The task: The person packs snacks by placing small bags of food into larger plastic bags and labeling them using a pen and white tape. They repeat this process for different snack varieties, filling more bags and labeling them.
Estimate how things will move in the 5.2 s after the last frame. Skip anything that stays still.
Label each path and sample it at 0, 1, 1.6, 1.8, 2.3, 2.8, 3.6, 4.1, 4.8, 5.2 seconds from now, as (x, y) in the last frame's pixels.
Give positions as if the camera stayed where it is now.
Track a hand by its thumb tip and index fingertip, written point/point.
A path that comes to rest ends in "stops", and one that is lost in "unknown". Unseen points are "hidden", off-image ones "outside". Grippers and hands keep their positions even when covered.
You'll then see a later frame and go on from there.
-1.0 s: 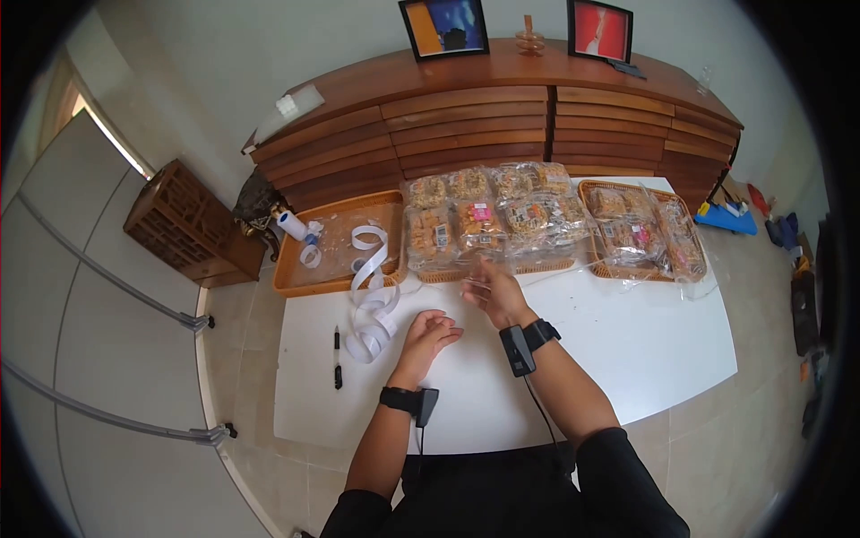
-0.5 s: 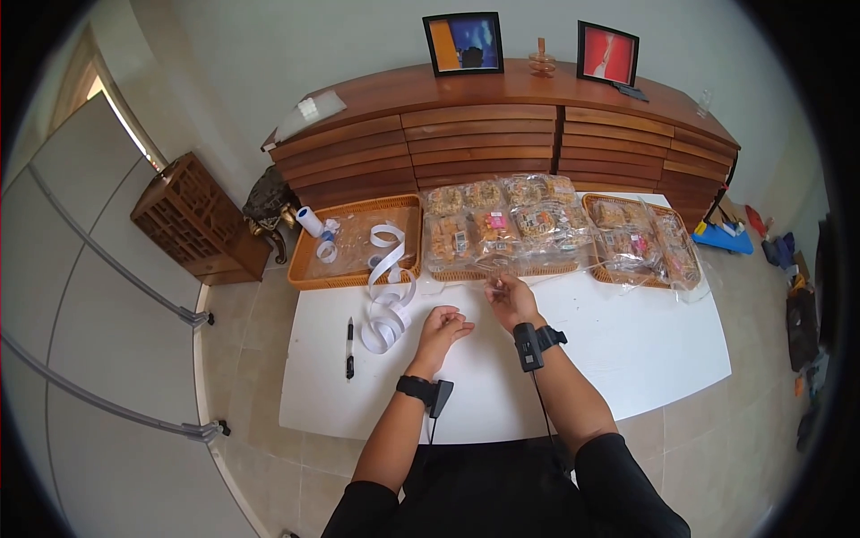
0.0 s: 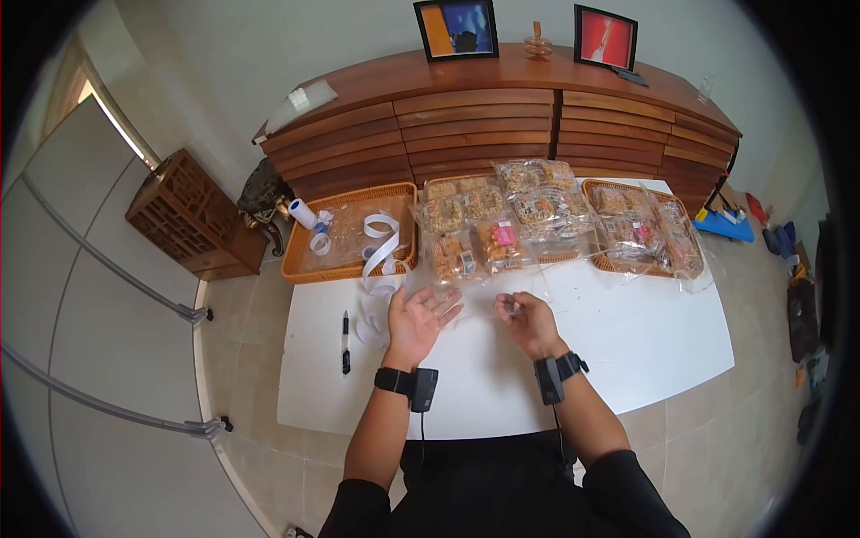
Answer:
clear plastic bag of four assorted snack packs: (472, 238) (518, 322) (492, 335) stops
small white sticker label: (504, 225) (529, 286) (499, 303) stops
left hand: (404, 284)/(438, 284) (484, 302)/(470, 293) (506, 357)/(507, 312) (510, 362)/(513, 318) (512, 363)/(512, 321) (511, 363)/(510, 325) unknown
right hand: (515, 295)/(516, 301) (572, 291)/(567, 288) (525, 293)/(525, 288) (509, 297)/(505, 290) (505, 298)/(508, 295) (504, 300)/(508, 296) (501, 302)/(505, 299) (502, 303)/(504, 298) stops

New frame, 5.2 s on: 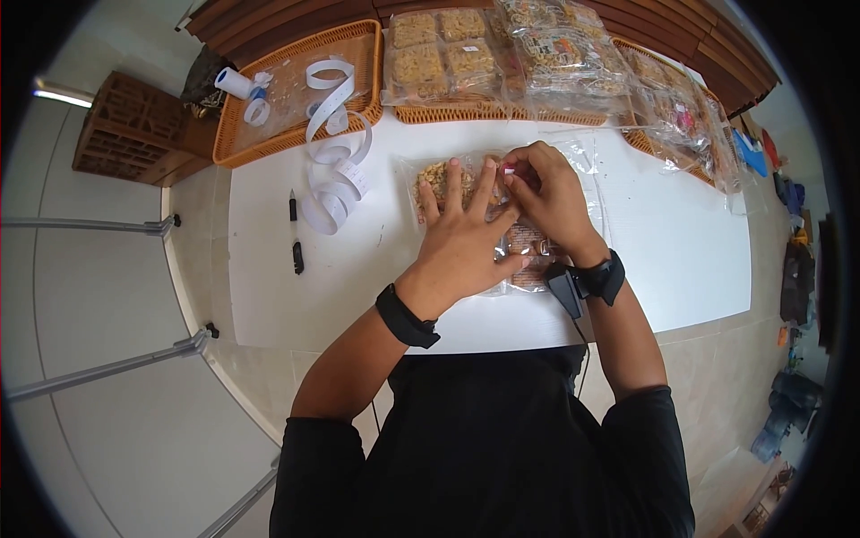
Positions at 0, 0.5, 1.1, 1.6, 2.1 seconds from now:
small white sticker label: (509, 171) (510, 172) (512, 171) (516, 176) (530, 188)
right hand: (514, 179)/(514, 163) (516, 179)/(515, 164) (517, 180)/(516, 166) (518, 180)/(521, 174) (534, 187)/(539, 187)

